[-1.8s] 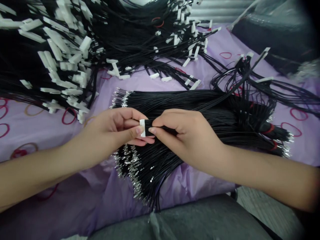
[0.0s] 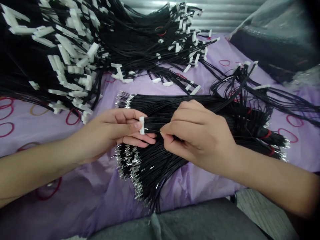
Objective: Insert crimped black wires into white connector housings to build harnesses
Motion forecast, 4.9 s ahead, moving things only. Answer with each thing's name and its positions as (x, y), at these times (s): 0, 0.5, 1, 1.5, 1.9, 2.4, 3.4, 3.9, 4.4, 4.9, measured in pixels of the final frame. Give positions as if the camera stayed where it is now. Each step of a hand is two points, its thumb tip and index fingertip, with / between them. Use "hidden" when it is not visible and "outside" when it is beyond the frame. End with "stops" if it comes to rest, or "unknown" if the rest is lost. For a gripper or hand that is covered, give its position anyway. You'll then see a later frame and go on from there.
crimped black wire: hidden hidden hidden (159, 144) (162, 126) (158, 125) (156, 126) (154, 126) (156, 126) (157, 130)
left hand: (147, 127)/(150, 120) (150, 129)/(151, 121) (146, 124)/(148, 118) (147, 126)/(148, 119) (151, 128)/(154, 127) (152, 131)/(155, 131) stops
right hand: (163, 132)/(166, 139) (157, 132)/(160, 139) (152, 153)/(157, 158) (162, 144)/(164, 150) (165, 126)/(168, 133) (161, 125)/(165, 133) (157, 126)/(160, 131) (157, 124)/(157, 128) (160, 124)/(159, 129) (162, 126)/(161, 130)

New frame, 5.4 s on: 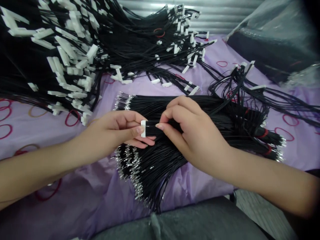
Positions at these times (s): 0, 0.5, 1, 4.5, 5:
white connector housing with black wires: (143, 129) (143, 128) (143, 126) (236, 66) (236, 66)
left hand: (153, 131)/(151, 129) (151, 129)/(151, 129) (152, 127)/(150, 127) (277, 128)/(282, 82) (249, 113)/(243, 79)
right hand: (162, 122)/(163, 126) (159, 119)/(160, 125) (159, 120)/(160, 124) outside (308, 116)/(300, 104)

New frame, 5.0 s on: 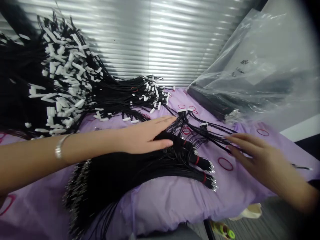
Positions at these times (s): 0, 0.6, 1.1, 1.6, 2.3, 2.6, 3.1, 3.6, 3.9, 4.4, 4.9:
white connector housing: hidden hidden hidden hidden hidden hidden hidden hidden hidden (109, 130) (114, 156)
crimped black wire: hidden hidden (98, 156) (107, 143) (123, 174) (130, 175) (140, 145) (140, 161) (141, 163) (136, 152) (122, 157)
left hand: (171, 146)/(174, 122) (138, 166)/(140, 170) unknown
right hand: (228, 148)/(218, 139) (160, 162)/(163, 162) (100, 154)/(98, 165) (100, 148)/(104, 156) (116, 179)/(126, 178) (127, 178)/(130, 180) (137, 149)/(142, 157) (139, 166)/(140, 167) (141, 167)/(140, 168) (132, 150)/(136, 157) (123, 158)/(125, 164)

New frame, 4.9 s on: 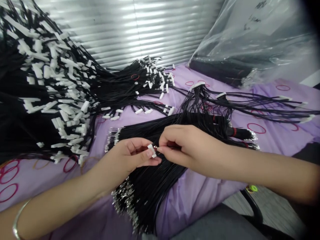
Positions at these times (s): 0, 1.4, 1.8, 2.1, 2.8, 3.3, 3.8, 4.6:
crimped black wire: (159, 149) (157, 146) (157, 141) (157, 144) (161, 144) (160, 143) (157, 143) (158, 144)
left hand: (161, 151)/(159, 150) (162, 150)/(166, 151) (163, 146)/(161, 142) (160, 148)/(159, 148) (161, 150)/(162, 148) stops
right hand: (161, 149)/(166, 156) (157, 144)/(159, 149) (156, 161)/(153, 168) (159, 143)/(162, 148) (162, 143)/(165, 146) (163, 142)/(164, 143) (159, 145)/(160, 146) (159, 143)/(161, 147)

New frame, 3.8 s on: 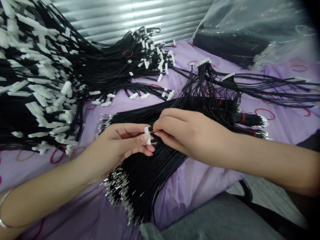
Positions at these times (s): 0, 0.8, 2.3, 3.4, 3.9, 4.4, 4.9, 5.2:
white connector housing: (147, 135) (148, 136) (147, 139) (148, 146) (149, 149) stops
left hand: (158, 137)/(159, 134) (158, 137)/(159, 135) (158, 141)/(157, 140) (151, 134)/(157, 136) (152, 136)/(157, 140) (153, 136)/(157, 141) (153, 133)/(158, 139) (152, 135)/(157, 143)
right hand: (157, 132)/(157, 134) (156, 130)/(158, 135) (155, 130)/(155, 135) (154, 134)/(154, 135) (155, 136)/(157, 139) (154, 138)/(155, 140) (155, 134)/(156, 136) (155, 137)/(156, 139)

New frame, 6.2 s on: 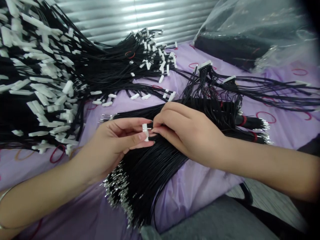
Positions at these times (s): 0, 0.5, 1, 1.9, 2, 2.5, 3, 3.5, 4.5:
white connector housing: (146, 132) (146, 135) (147, 136) (140, 126) (140, 129) (120, 160) (122, 159) stops
crimped black wire: hidden hidden hidden (138, 166) (138, 165) (146, 149) (147, 148) (147, 151) (145, 154)
left hand: (153, 132)/(152, 122) (152, 134)/(152, 126) (155, 138)/(153, 127) (147, 126)/(147, 119) (146, 129)/(147, 122) (128, 160)/(125, 148) stops
right hand: (158, 126)/(156, 128) (158, 129)/(157, 132) (152, 131)/(155, 132) (135, 168)/(138, 173) (136, 170)/(138, 175) (152, 152)/(152, 160) (152, 150)/(156, 159) (151, 153)/(155, 161) (149, 157)/(156, 164)

